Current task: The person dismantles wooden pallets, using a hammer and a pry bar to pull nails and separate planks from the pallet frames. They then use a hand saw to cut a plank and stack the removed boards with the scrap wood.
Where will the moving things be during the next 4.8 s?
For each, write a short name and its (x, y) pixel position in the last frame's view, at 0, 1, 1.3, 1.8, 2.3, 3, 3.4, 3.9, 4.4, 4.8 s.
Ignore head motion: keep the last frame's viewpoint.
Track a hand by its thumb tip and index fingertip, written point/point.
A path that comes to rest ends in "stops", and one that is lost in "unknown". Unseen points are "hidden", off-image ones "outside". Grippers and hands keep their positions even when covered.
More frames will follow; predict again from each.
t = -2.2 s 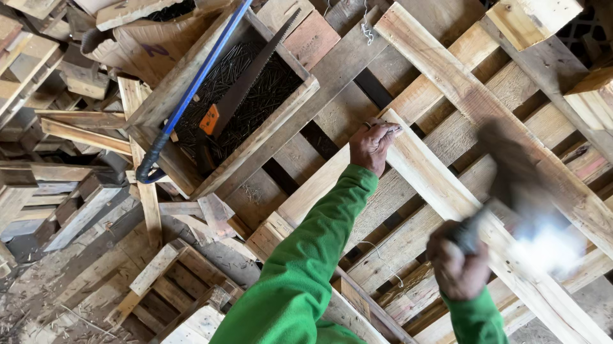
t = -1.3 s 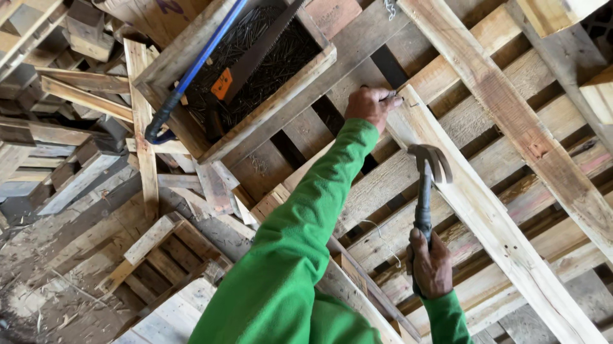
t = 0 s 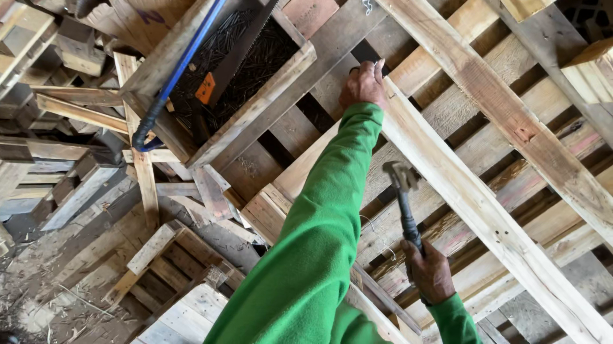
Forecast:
claw hammer with dark grip: (405, 208) (429, 136) (449, 143) (497, 158) (579, 183) (425, 149) (464, 211) (431, 196) (473, 195) (564, 263)
left hand: (384, 53)/(372, 64) (374, 49)/(374, 62) (373, 56)/(373, 68) (368, 58)/(368, 67) (365, 62)/(364, 67) (363, 63)/(360, 65) (359, 109)/(366, 109) (390, 112)/(394, 104) (382, 105)/(396, 106) (381, 74)/(386, 59)
right hand: (406, 242)/(406, 255) (422, 179)/(421, 190) outside outside/(565, 232) (552, 191)/(518, 195) (424, 183)/(422, 190) (431, 243)/(422, 245) (411, 230)/(406, 228) (425, 232)/(417, 230) (530, 266)/(494, 242)

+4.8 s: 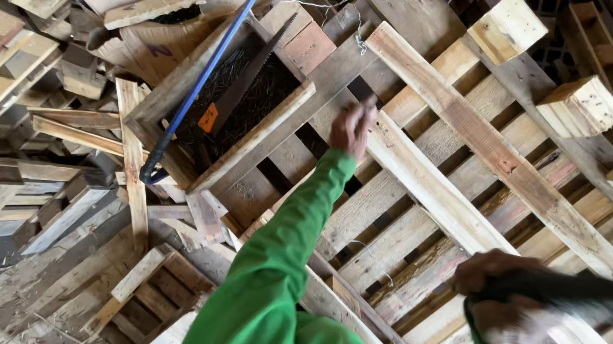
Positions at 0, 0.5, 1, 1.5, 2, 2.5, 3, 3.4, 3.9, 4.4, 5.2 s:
claw hammer with dark grip: (556, 290) (526, 245) (501, 208) (480, 177) (405, 193) (384, 212) (343, 219) (344, 221) (353, 213) (351, 213) (347, 209)
handful of nails: hidden hidden hidden hidden hidden hidden hidden (261, 107) (257, 97) (263, 99) (284, 112)
left hand: (374, 105)/(379, 92) (365, 85)/(350, 84) (360, 91)/(351, 92) (356, 88)/(352, 94) (358, 87)/(356, 97) (279, 97)/(274, 93) (266, 93)/(265, 77) (261, 113)/(261, 98) (250, 81)/(259, 85) (261, 92)/(266, 87) (263, 90)/(284, 100)
right hand: (524, 292)/(488, 268) (585, 287)/(556, 285) (575, 267)/(540, 261) (459, 229)/(446, 240) (409, 237)/(403, 234) (384, 254)/(384, 258) (353, 257)/(371, 248) (354, 257)/(375, 248) (366, 242)/(383, 234) (360, 239)/(380, 237) (353, 232)/(372, 222)

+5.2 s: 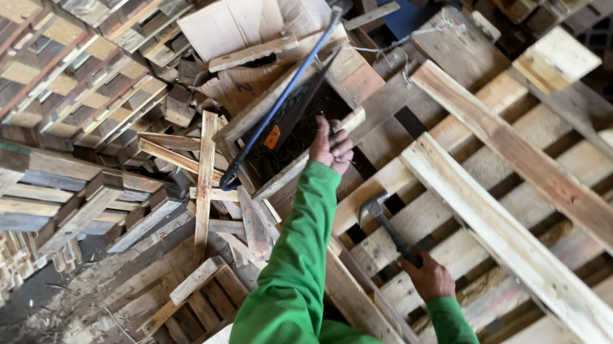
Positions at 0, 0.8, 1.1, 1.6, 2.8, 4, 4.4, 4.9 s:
claw hammer with dark grip: (391, 231) (460, 336) (469, 343) stops
handful of nails: (336, 137) (443, 281) (446, 294) outside outside outside (444, 342) (447, 313)
left hand: (320, 118)/(337, 127) (443, 258)/(444, 278) (446, 270)/(452, 286) (460, 332)/outside outside (466, 336)/outside (459, 340)/(455, 342) (459, 320)/(459, 318)
right hand: (397, 259)/(418, 252) (452, 340)/(455, 318) outside outside outside outside outside outside/(443, 338)

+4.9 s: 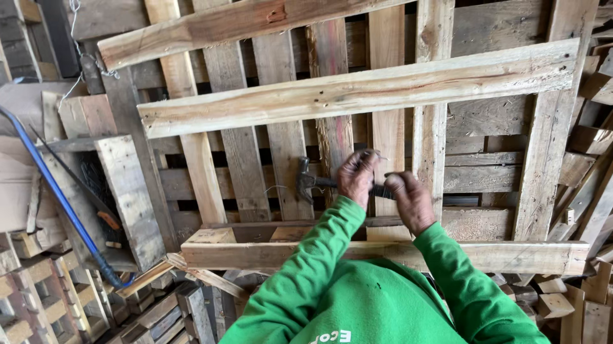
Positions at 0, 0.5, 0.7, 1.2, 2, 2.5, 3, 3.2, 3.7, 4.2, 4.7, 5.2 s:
claw hammer with dark grip: (330, 183) (341, 188) (343, 207) (465, 167) (484, 140) (554, 142) (431, 147) (445, 141) (481, 127) (434, 133) (430, 133) (451, 116)
handful of nails: (364, 162) (376, 85) (376, 81) (388, 85) (402, 90) (369, 52) (372, 57) (370, 50) (366, 48) (349, 102) (374, 81) (378, 76)
left hand: (374, 157)/(376, 155) (396, 89)/(389, 87) (394, 83)/(385, 82) (409, 85)/(399, 84) (413, 89)/(417, 78) (376, 39)/(380, 35) (378, 44)/(371, 22) (375, 41)/(367, 28) (379, 38)/(377, 41) (349, 81)/(353, 83) (392, 80)/(391, 73) (393, 70)/(390, 60)
right hand: (386, 182)/(385, 178) (354, 201)/(355, 179) (359, 223)/(365, 210) (428, 209)/(432, 205) (462, 197)/(451, 200) (520, 180)/(497, 197) (450, 174)/(443, 187) outside (476, 173)/(467, 192) (438, 173)/(436, 193) (432, 178)/(430, 192) (466, 167)/(455, 182)

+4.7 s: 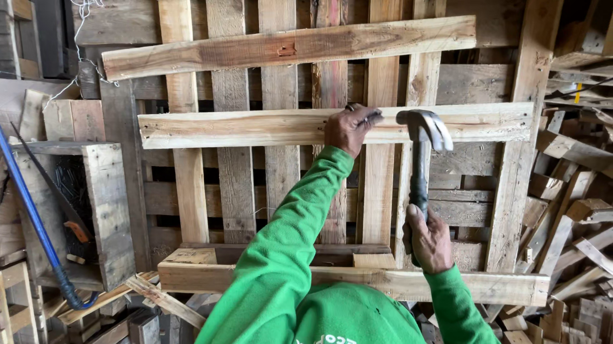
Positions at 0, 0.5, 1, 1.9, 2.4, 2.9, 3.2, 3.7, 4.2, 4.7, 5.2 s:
claw hammer with dark grip: (420, 167) (468, 144) (473, 119) (464, 200) (530, 198) (399, 152) (399, 147) (365, 168) (454, 233) (429, 201) (411, 178)
handful of nails: (364, 117) (368, 113) (348, 82) (345, 80) (346, 76) (324, 133) (274, 129) (304, 118) (287, 102) (278, 80) (280, 81)
left hand: (381, 118)/(380, 112) (382, 110)/(380, 100) (356, 70)/(352, 68) (354, 83)/(355, 84) (356, 66)/(353, 71) (329, 124)/(330, 121) (288, 121)/(290, 120) (318, 118)/(318, 111) (296, 89)/(300, 79) (288, 73)/(283, 63) (289, 78)/(287, 76)
right hand: (414, 210)/(410, 223) (447, 201)/(436, 214) (473, 185)/(463, 193) (434, 183)/(436, 200) (461, 190)/(444, 193) (397, 185)/(390, 203) (368, 204)/(366, 206) (349, 213)/(349, 226) (411, 239)/(383, 224) (499, 252)/(459, 231) (515, 246)/(502, 201)

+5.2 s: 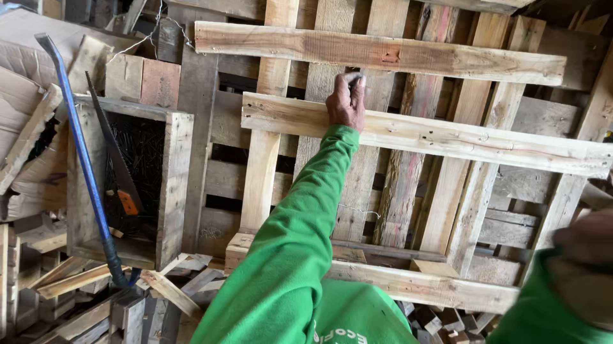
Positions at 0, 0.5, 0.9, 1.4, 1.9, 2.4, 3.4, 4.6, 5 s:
claw hammer with dark grip: (486, 197) (464, 179) (402, 173) (398, 176) (404, 177) (424, 157) (441, 152) (337, 177) (264, 135)
handful of nails: (353, 81) (345, 96) (347, 132) (343, 115) (353, 114) (353, 110) (333, 74) (186, 139) (129, 151)
left hand: (364, 80)/(361, 78) (340, 71)/(346, 78) (344, 106)/(347, 115) (354, 116)/(354, 108) (368, 116)/(368, 109) (369, 111)/(371, 104) (337, 70)/(328, 57) (176, 130)/(186, 125) (141, 142)/(125, 137)
right hand: (609, 272)/(599, 232) (436, 231)/(422, 236) (400, 207)/(393, 218) (391, 208)/(389, 216) (398, 214)/(393, 225) (421, 201)/(413, 207) (446, 183)/(435, 198) (354, 206)/(361, 214) (270, 173)/(277, 157)

